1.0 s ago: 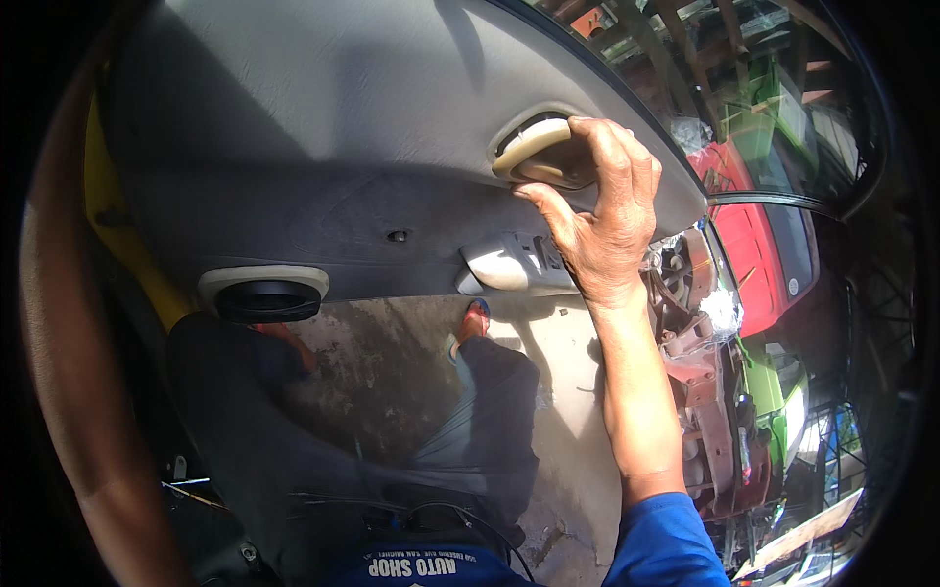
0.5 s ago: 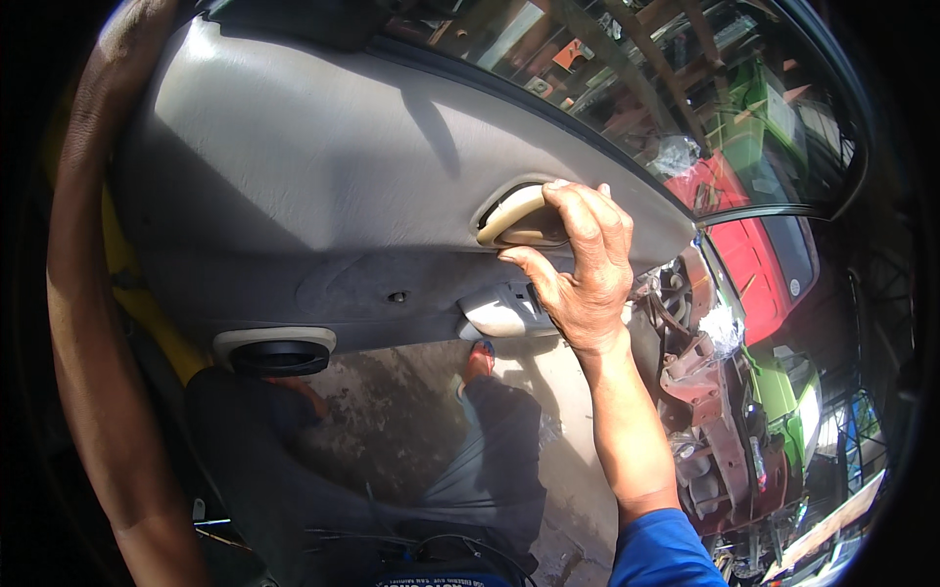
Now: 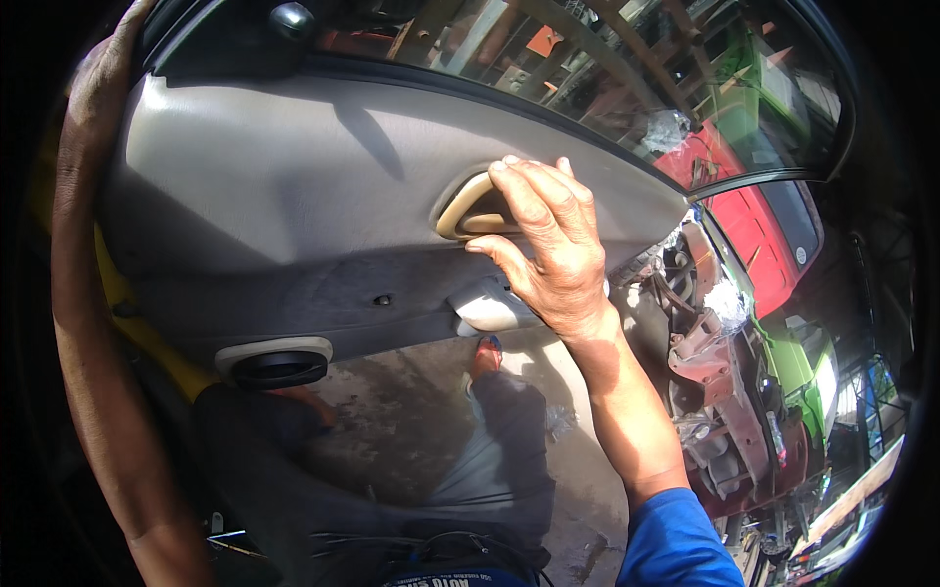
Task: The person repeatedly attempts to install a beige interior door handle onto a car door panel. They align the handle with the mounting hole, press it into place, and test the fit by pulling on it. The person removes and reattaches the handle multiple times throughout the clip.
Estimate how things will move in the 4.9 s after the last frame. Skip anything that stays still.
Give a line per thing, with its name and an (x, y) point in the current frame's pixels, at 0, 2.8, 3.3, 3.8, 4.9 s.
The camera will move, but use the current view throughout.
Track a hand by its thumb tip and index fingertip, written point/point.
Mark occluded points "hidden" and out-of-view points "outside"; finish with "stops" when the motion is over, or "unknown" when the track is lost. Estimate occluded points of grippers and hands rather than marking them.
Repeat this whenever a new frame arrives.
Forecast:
right hand: (477, 253)/(489, 172) (487, 247)/(506, 180) (487, 245)/(494, 181) (469, 248)/(482, 184) (410, 254)/(470, 182)

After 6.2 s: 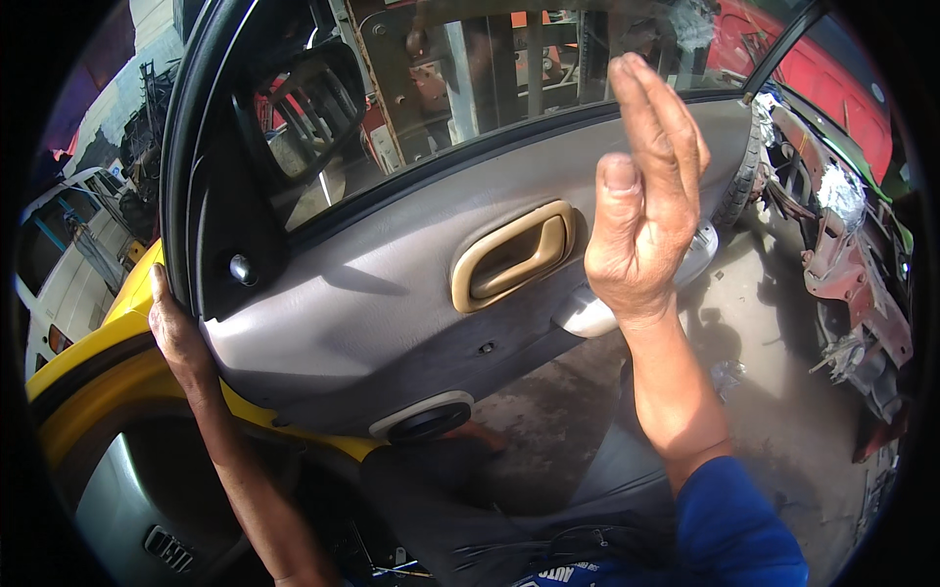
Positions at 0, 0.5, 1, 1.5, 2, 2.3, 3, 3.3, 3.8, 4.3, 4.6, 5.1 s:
beige interior door handle: (513, 257) (513, 257) (508, 264) (514, 252) (531, 253) (534, 259) (522, 246) (526, 246) (525, 244) (523, 247) (522, 244) (566, 245)
left hand: (163, 279)/(173, 264) (185, 282)/(166, 250) (179, 269)/(171, 245) (181, 264)/(163, 237) (187, 261)/(175, 233) (190, 252)/(193, 237) (174, 248)/(202, 252) (171, 250)/(199, 250) (187, 265)/(171, 231) (170, 258)/(175, 242) (177, 260)/(178, 241) (177, 257)/(187, 240)
right hand: (567, 160)/(593, 67) (543, 176)/(564, 104) (452, 281)/(504, 169) (505, 255)/(552, 229) (472, 282)/(493, 288) (497, 290)/(522, 290) (482, 280)/(501, 267) (506, 286)/(518, 253) (510, 287)/(523, 247) (535, 257)/(590, 191) (547, 226)/(582, 196) (577, 217)/(597, 185)

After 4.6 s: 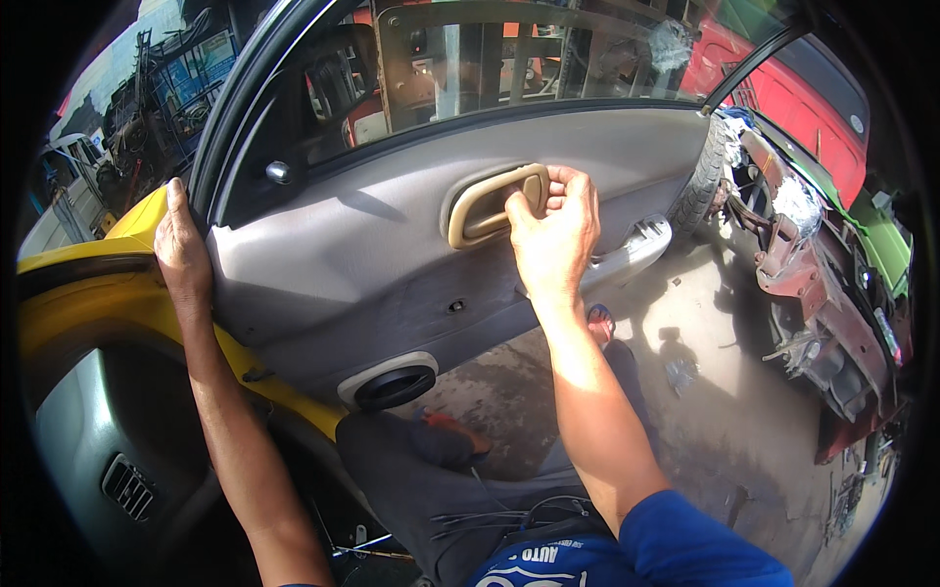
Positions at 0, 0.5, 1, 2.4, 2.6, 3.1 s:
beige interior door handle: (498, 205) (538, 211) (525, 199) (520, 205) (501, 209) (496, 203)
left hand: (180, 196)/(180, 183) (186, 188)/(192, 180) (195, 193)/(190, 164) (197, 193)/(189, 169) (191, 201)/(184, 167) (187, 193)/(180, 178)
right hand: (519, 195)/(551, 172) (545, 191)/(563, 166) (540, 189)/(563, 172) (522, 188)/(562, 170) (467, 219)/(537, 159) (452, 225)/(501, 165)

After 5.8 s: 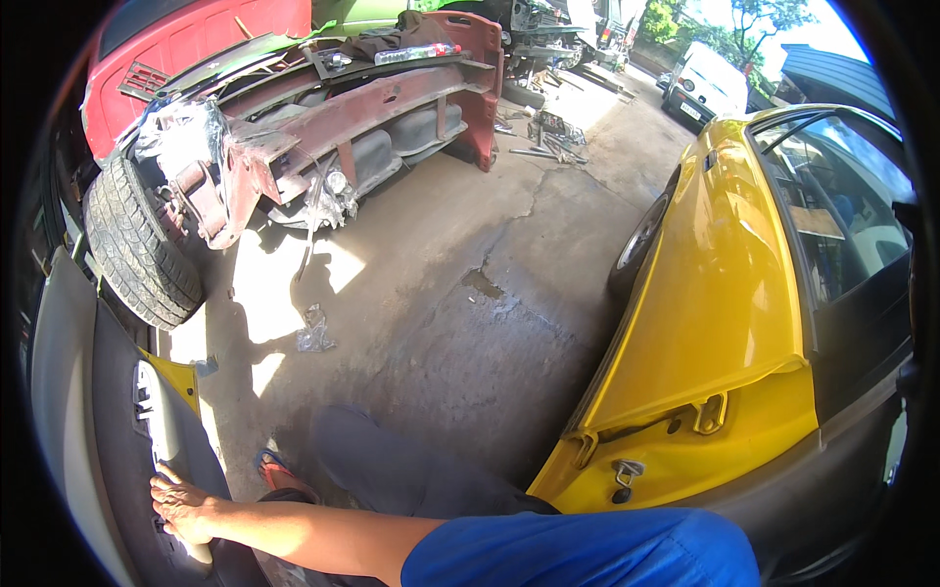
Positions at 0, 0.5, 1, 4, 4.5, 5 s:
right hand: (168, 533)/(159, 508) (171, 537)/(165, 514) (175, 527)/(169, 507) (174, 530)/(170, 510) (179, 507)/(177, 494) (180, 505)/(175, 491)

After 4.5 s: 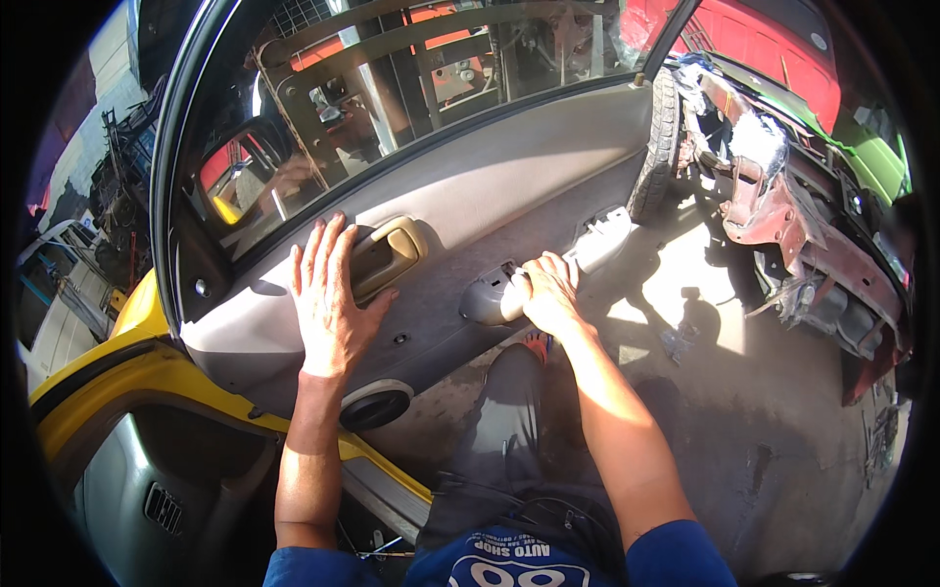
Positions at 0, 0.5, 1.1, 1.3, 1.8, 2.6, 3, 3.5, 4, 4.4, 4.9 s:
beige interior door handle: (380, 258) (379, 255) (375, 254) (372, 251) (372, 253) (375, 258) (389, 264) (398, 269) (400, 273) (407, 275) (394, 268)
left hand: (385, 295)/(355, 227) (384, 297)/(348, 229) (367, 294)/(352, 240) (365, 292)/(348, 237) (371, 291)/(346, 240) (375, 297)/(355, 242) (380, 312)/(348, 292) (383, 317)/(359, 300) (380, 322)/(368, 313) (402, 333)/(383, 322) (382, 317)/(363, 305)
right hand: (519, 277)/(525, 271) (520, 277)/(525, 269) (517, 274)/(522, 268) (515, 274)/(520, 267) (516, 273)/(521, 266) (517, 279)/(524, 269) (534, 287)/(540, 274) (547, 295)/(547, 276) (534, 291)/(543, 275) (539, 289)/(548, 278) (543, 291)/(545, 273)

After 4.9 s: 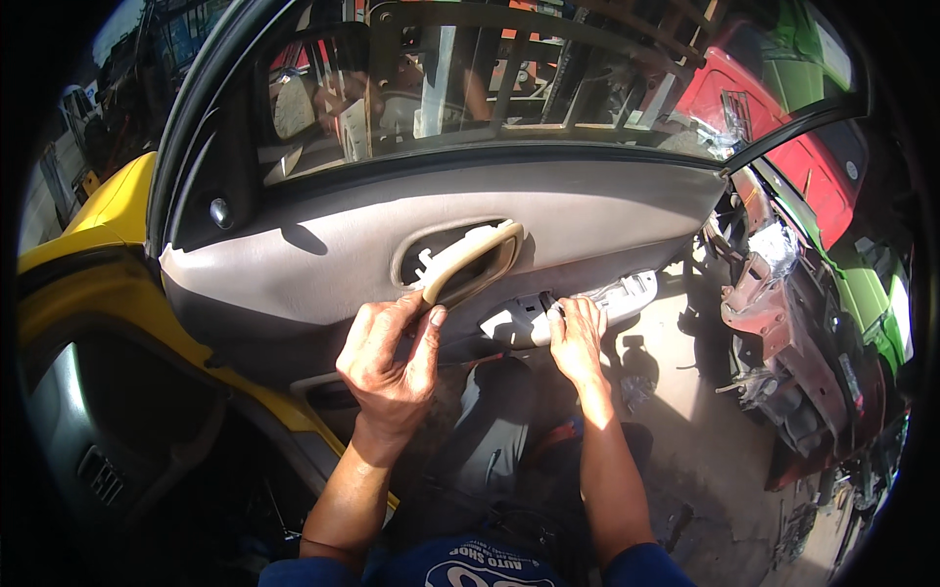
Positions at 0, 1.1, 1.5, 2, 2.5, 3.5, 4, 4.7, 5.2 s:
beige interior door handle: (470, 264) (459, 256) (454, 255) (444, 244) (434, 240) (450, 243) (434, 248) (448, 257) (453, 268)
left hand: (435, 312)/(421, 294) (416, 283)/(402, 272) (409, 279)/(391, 281) (427, 287)/(438, 207) (419, 279)/(421, 197) (427, 281)/(449, 204) (410, 272)/(432, 200) (407, 295)/(416, 242) (418, 309)/(402, 298)
right hand: (555, 318)/(561, 301) (553, 314)/(560, 300) (554, 317)/(559, 301) (541, 311)/(549, 300) (543, 308)/(547, 298) (544, 309)/(551, 298) (534, 310)/(540, 300) (544, 312)/(551, 303) (550, 322)/(558, 305)

